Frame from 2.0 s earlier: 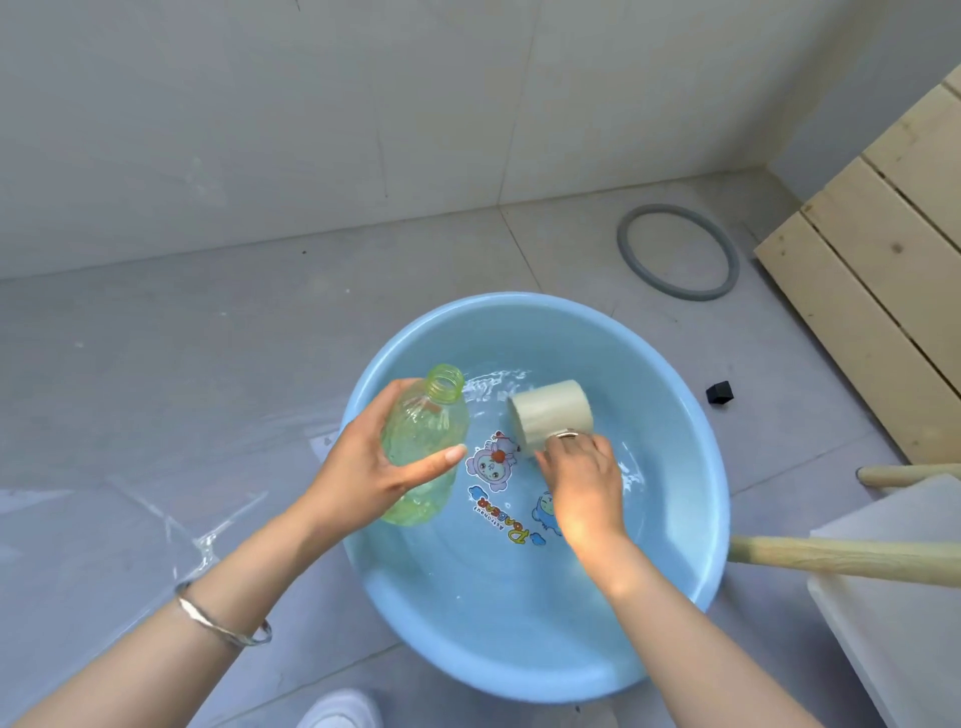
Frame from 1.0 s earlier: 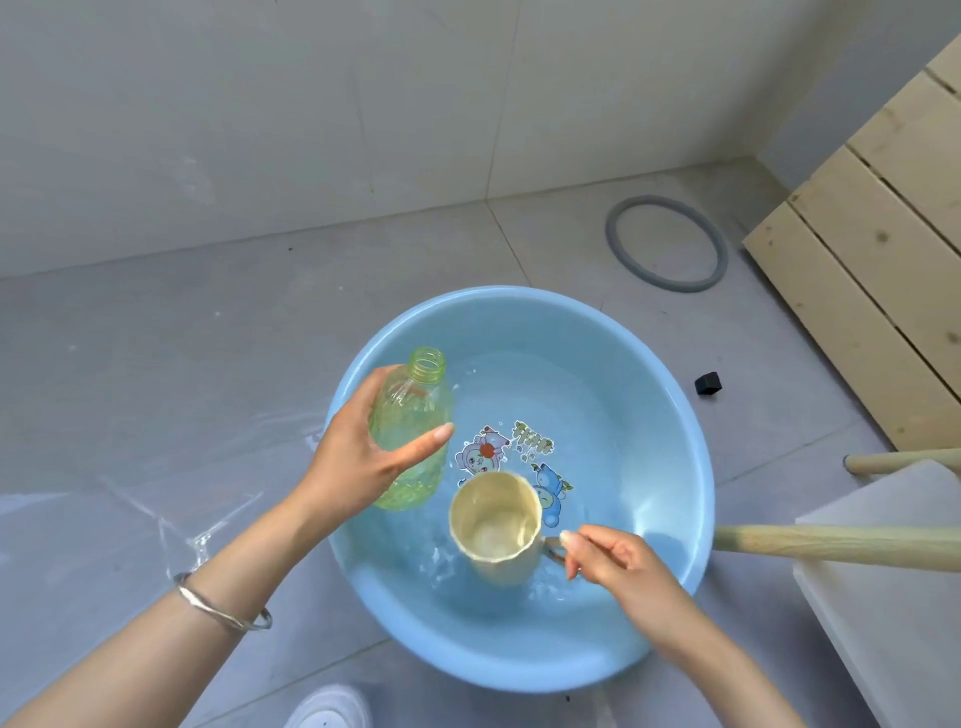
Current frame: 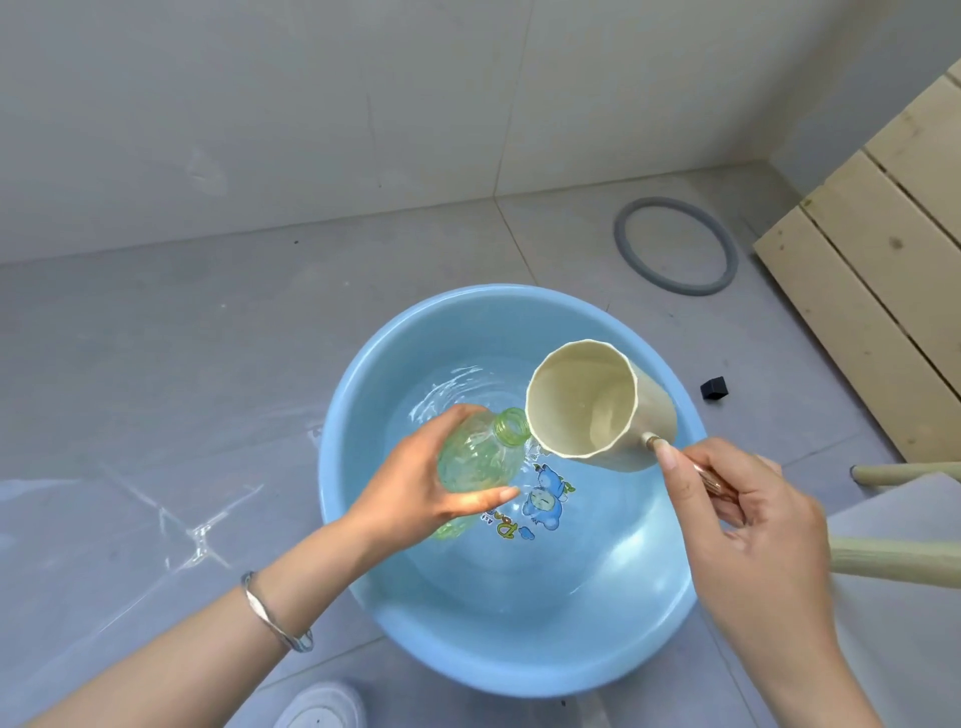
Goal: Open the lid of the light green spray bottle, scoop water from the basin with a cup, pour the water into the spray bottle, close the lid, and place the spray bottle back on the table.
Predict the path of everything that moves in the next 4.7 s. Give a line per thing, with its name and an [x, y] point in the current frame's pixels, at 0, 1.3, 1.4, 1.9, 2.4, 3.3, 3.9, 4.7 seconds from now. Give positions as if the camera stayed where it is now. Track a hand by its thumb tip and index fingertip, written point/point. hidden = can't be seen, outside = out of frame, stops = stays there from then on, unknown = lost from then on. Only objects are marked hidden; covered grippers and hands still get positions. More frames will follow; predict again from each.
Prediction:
light green spray bottle: [476, 464] [473, 463] [473, 462] [472, 464] [470, 465] [423, 442] [411, 428] [447, 450]
cream cup with metal ring handle: [599, 405] [629, 376] [628, 375] [617, 362] [608, 370] [541, 450] [457, 537] [589, 419]
left hand: [520, 495]/[499, 422] [515, 493]/[493, 418] [515, 491]/[492, 418] [515, 493]/[492, 422] [514, 492]/[489, 421] [474, 449]/[444, 392] [453, 433]/[426, 377] [496, 472]/[470, 404]
right hand: [657, 450]/[666, 502] [662, 429]/[676, 471] [660, 431]/[676, 482] [639, 435]/[667, 490] [646, 436]/[662, 482] [542, 487]/[552, 509] [470, 584]/[509, 596] [652, 430]/[642, 488]

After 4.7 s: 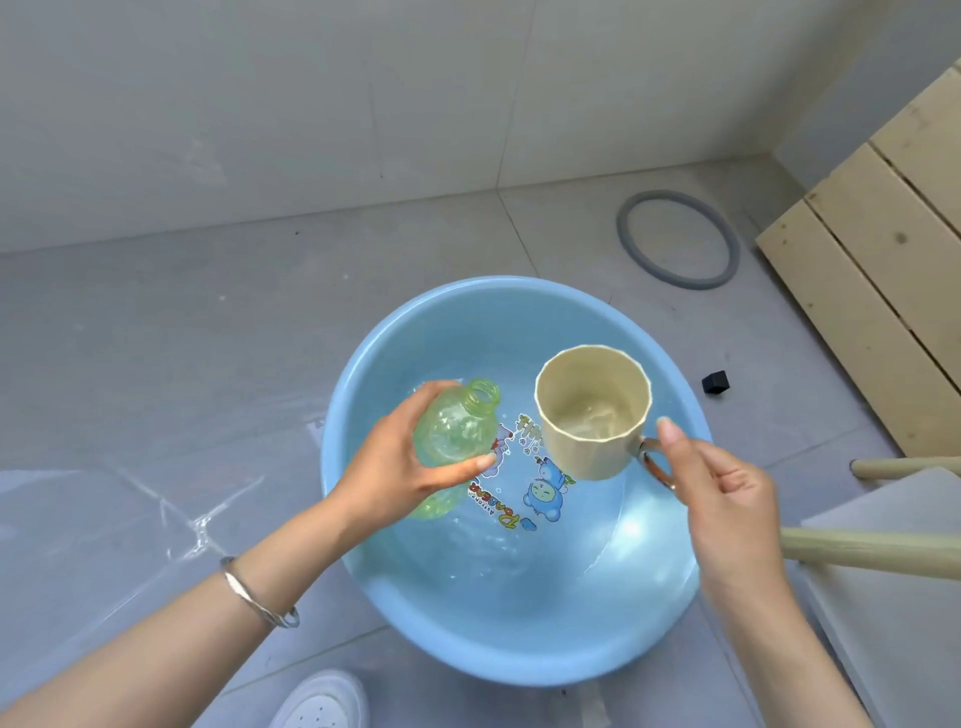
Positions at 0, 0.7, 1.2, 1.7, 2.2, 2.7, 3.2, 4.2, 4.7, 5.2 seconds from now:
light green spray bottle: [451, 441] [477, 453] [474, 453] [473, 453] [452, 444] [455, 423] [533, 337] hidden hidden hidden
cream cup with metal ring handle: [593, 411] [604, 394] [614, 381] [608, 379] [611, 425] [625, 387] [818, 352] hidden hidden hidden
left hand: [499, 463]/[473, 395] [517, 484]/[496, 411] [511, 483]/[489, 411] [511, 483]/[489, 407] [500, 465]/[470, 400] [507, 443]/[473, 368] [664, 333]/[583, 216] unknown
right hand: [656, 422]/[645, 480] [654, 408]/[692, 481] [658, 396]/[708, 483] [651, 400]/[705, 486] [621, 442]/[656, 498] [620, 440]/[651, 465] [939, 362]/[954, 489] unknown

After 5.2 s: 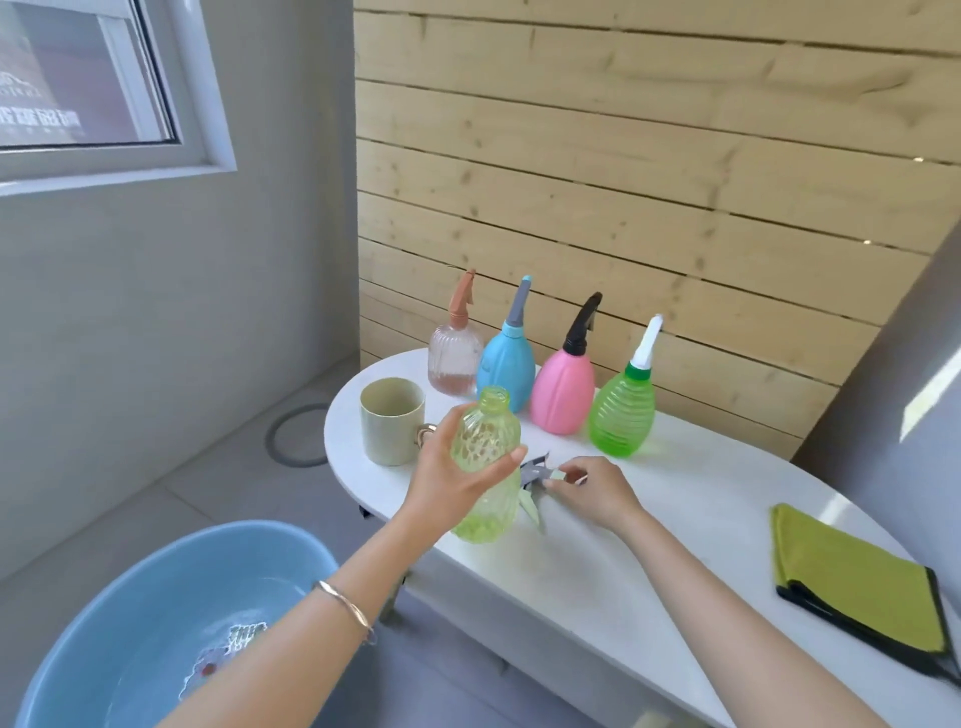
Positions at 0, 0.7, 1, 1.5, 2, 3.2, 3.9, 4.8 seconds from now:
light green spray bottle: [486, 464] [548, 485] [548, 487] [549, 488] [548, 487] [543, 489] [561, 494] [563, 500]
gray and pale green spray head: [536, 476] [682, 261] [738, 192] [744, 193] [708, 225] [565, 383] [590, 394] [594, 396]
left hand: [522, 456]/[496, 417] [584, 482]/[554, 435] [581, 486]/[553, 440] [585, 487]/[554, 443] [587, 484]/[556, 442] [570, 505]/[547, 440] [588, 507]/[552, 430] [584, 446]/[585, 434]
right hand: [545, 480]/[563, 483] [659, 307]/[658, 294] [692, 248]/[699, 233] [688, 248]/[694, 235] [665, 280]/[671, 268] [539, 437]/[547, 410] [547, 428]/[577, 415] [563, 424]/[572, 414]

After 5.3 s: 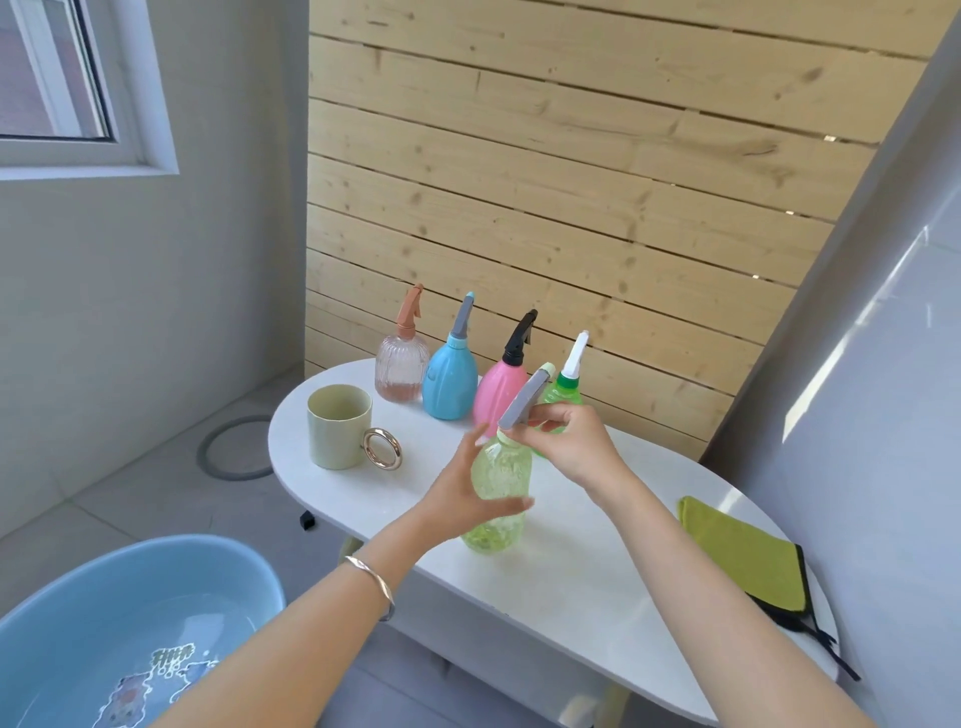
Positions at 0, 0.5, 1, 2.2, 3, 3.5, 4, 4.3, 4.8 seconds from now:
light green spray bottle: [499, 491] [509, 491] [528, 491] [555, 496] [558, 494] [558, 495] [626, 422] [613, 432] [614, 435]
gray and pale green spray head: [524, 401] [536, 401] [559, 406] [590, 410] [589, 408] [593, 411] [656, 347] [643, 361] [644, 363]
left hand: [529, 495]/[501, 430] [528, 513]/[497, 451] [547, 527]/[514, 458] [576, 532]/[539, 476] [588, 521]/[554, 454] [539, 449]/[566, 460] [583, 457]/[574, 430] [572, 460]/[564, 431] [575, 471]/[568, 442]
right hand: [503, 424]/[511, 417] [514, 422]/[520, 413] [534, 428]/[533, 418] [565, 430]/[567, 413] [563, 435]/[565, 410] [530, 510]/[571, 462] [608, 429]/[635, 394] [597, 441]/[618, 408] [656, 450]/[674, 427]

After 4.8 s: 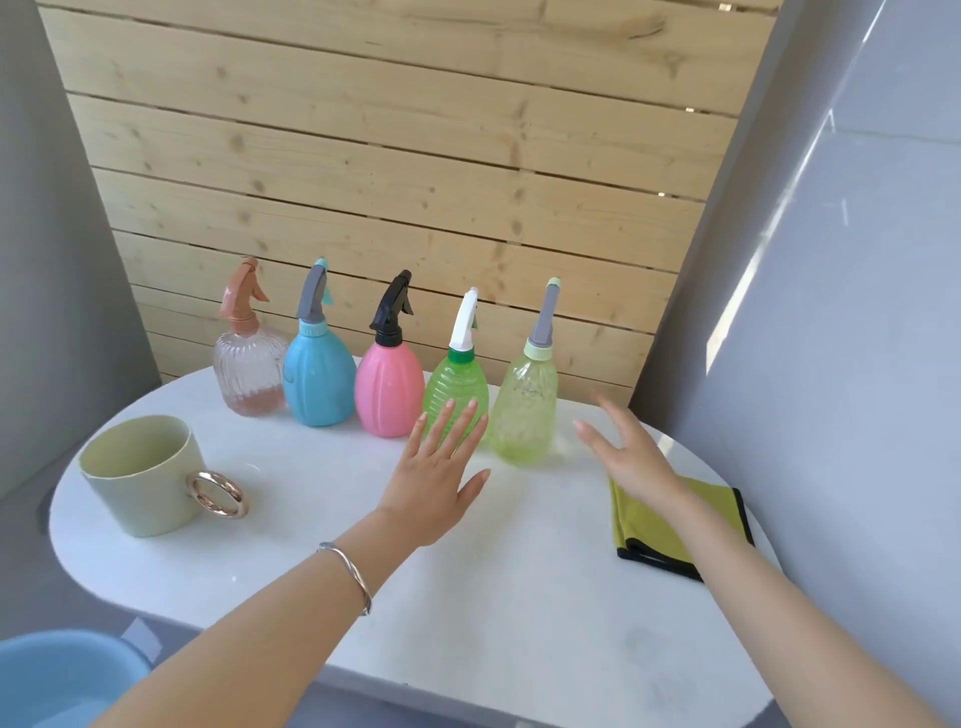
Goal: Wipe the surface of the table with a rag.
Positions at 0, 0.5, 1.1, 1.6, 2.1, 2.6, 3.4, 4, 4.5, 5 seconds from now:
cream cup with metal ring handle: [144, 474] [144, 474] [144, 474] [149, 474] [59, 437] [3, 440] [128, 461] [121, 472] stops
yellow-green rag with black trim: [679, 525] [649, 574] [432, 557] [424, 556] [297, 527] [165, 460] [245, 573] [257, 575] [438, 599] [650, 677]
left hand: [485, 465]/[474, 426] [457, 549]/[446, 470] [247, 505]/[254, 530] [225, 462]/[243, 478] [67, 481]/[83, 513] outside [147, 501]/[170, 522] [177, 473]/[205, 500] [373, 560]/[391, 523] [560, 596]/[571, 549]
right hand: [574, 420]/[592, 387] [599, 580]/[614, 521] [371, 577]/[406, 504] [361, 577]/[395, 505] [258, 540]/[263, 488] [127, 474]/[119, 444] [202, 606]/[192, 556] [160, 609]/[219, 526] [391, 589]/[407, 527] [609, 653]/[619, 591]

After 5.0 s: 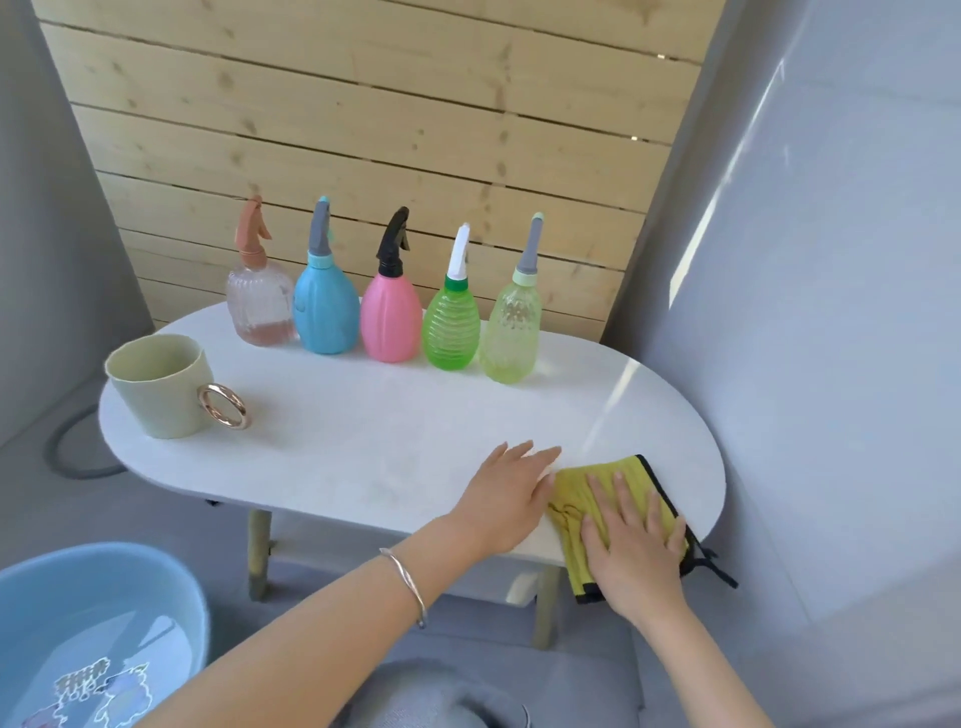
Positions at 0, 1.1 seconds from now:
yellow-green rag with black trim: [616, 522] [644, 422]
left hand: [547, 467]/[555, 436] [520, 418]/[515, 386]
right hand: [585, 510]/[593, 468] [596, 403]/[620, 391]

